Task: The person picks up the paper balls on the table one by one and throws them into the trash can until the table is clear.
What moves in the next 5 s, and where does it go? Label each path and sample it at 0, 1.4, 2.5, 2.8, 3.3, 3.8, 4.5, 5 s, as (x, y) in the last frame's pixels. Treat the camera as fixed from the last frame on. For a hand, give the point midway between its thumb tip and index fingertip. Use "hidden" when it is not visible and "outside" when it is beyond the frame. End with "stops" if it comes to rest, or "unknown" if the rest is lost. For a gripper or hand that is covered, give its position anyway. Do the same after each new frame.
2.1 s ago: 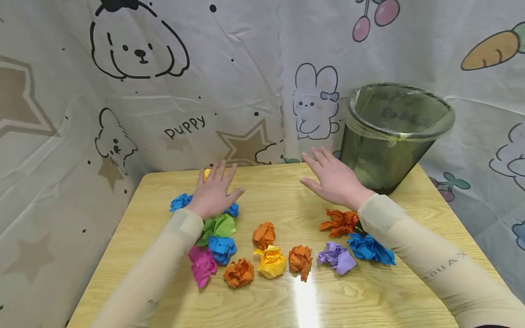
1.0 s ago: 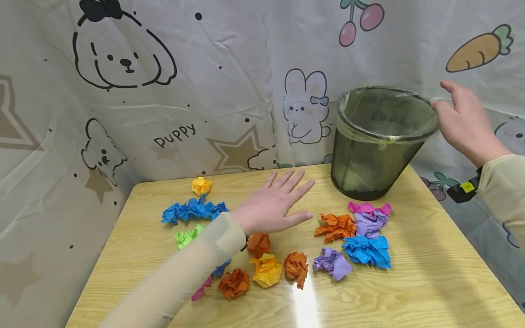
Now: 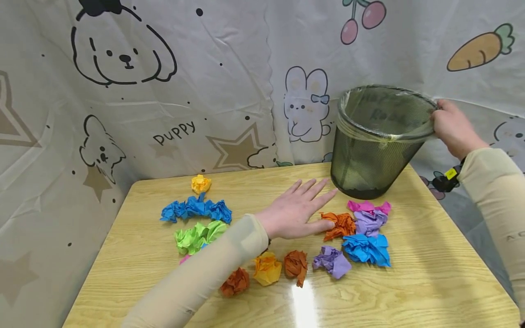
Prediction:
dark mesh trash can with plastic liner: (378, 141) (323, 152) (270, 156) stops
left hand: (328, 204) (271, 140) (226, 130) (220, 127) (248, 135) (258, 153) unknown
right hand: (418, 111) (361, 115) (306, 118) (303, 116) (312, 116) (345, 162) (354, 210) (354, 221)

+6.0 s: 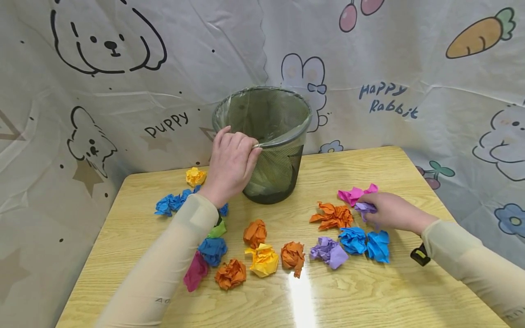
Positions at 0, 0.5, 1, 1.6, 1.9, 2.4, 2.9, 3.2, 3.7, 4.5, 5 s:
light purple crumpled paper ball: (367, 210) (368, 176) (350, 128) (305, 93) (284, 97) (277, 104) (272, 115) (271, 116) (273, 138) (276, 169) (276, 169)
right hand: (350, 209) (350, 175) (335, 127) (292, 94) (274, 99) (266, 107) (261, 116) (261, 118) (259, 113) (291, 95) (325, 117)

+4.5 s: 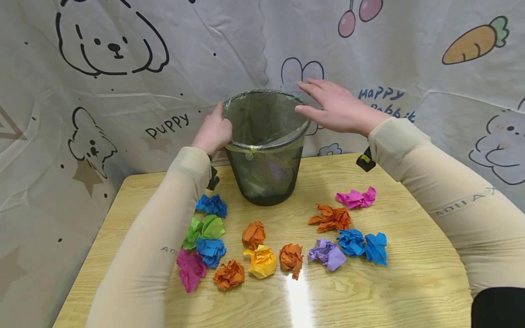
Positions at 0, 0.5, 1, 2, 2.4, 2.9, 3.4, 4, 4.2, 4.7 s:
pink crumpled paper ball: (356, 198) (356, 198) (356, 198) (356, 198) (347, 195) (348, 197) (350, 199) (354, 202) (355, 198) (359, 180)
right hand: (291, 98) (324, 120) (337, 154) (336, 184) (334, 189) (335, 193) (341, 200) (346, 201) (349, 197) (352, 181)

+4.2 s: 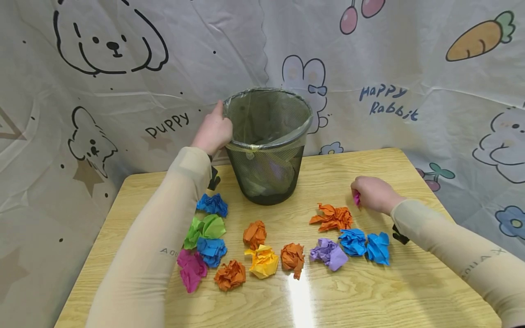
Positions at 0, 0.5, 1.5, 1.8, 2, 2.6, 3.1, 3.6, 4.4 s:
pink crumpled paper ball: (357, 198) (361, 180) (353, 109) (341, 97) (331, 92) (293, 98) (276, 111) (274, 117) (283, 162)
right hand: (351, 196) (353, 180) (345, 111) (333, 98) (323, 92) (286, 99) (271, 112) (268, 116) (260, 109)

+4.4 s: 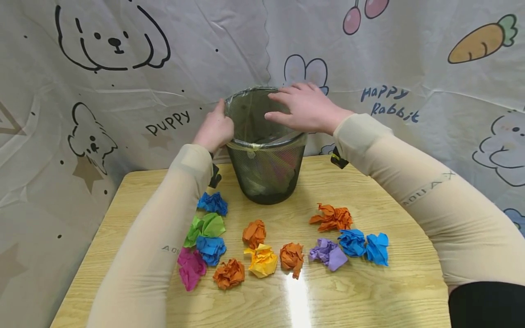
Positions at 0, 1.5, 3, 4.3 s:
right hand: (262, 108) (326, 123) (315, 210) (318, 217)

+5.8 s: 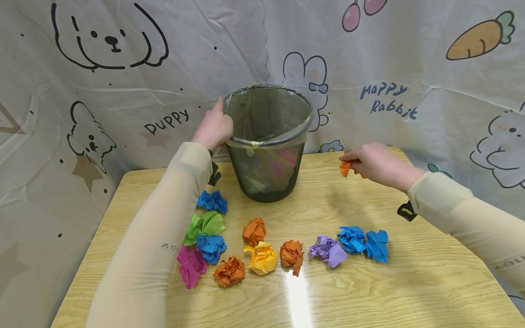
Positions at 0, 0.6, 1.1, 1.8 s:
orange crumpled paper ball: (348, 168) (356, 136) (353, 117) (317, 92)
right hand: (335, 163) (345, 131) (340, 113) (307, 89)

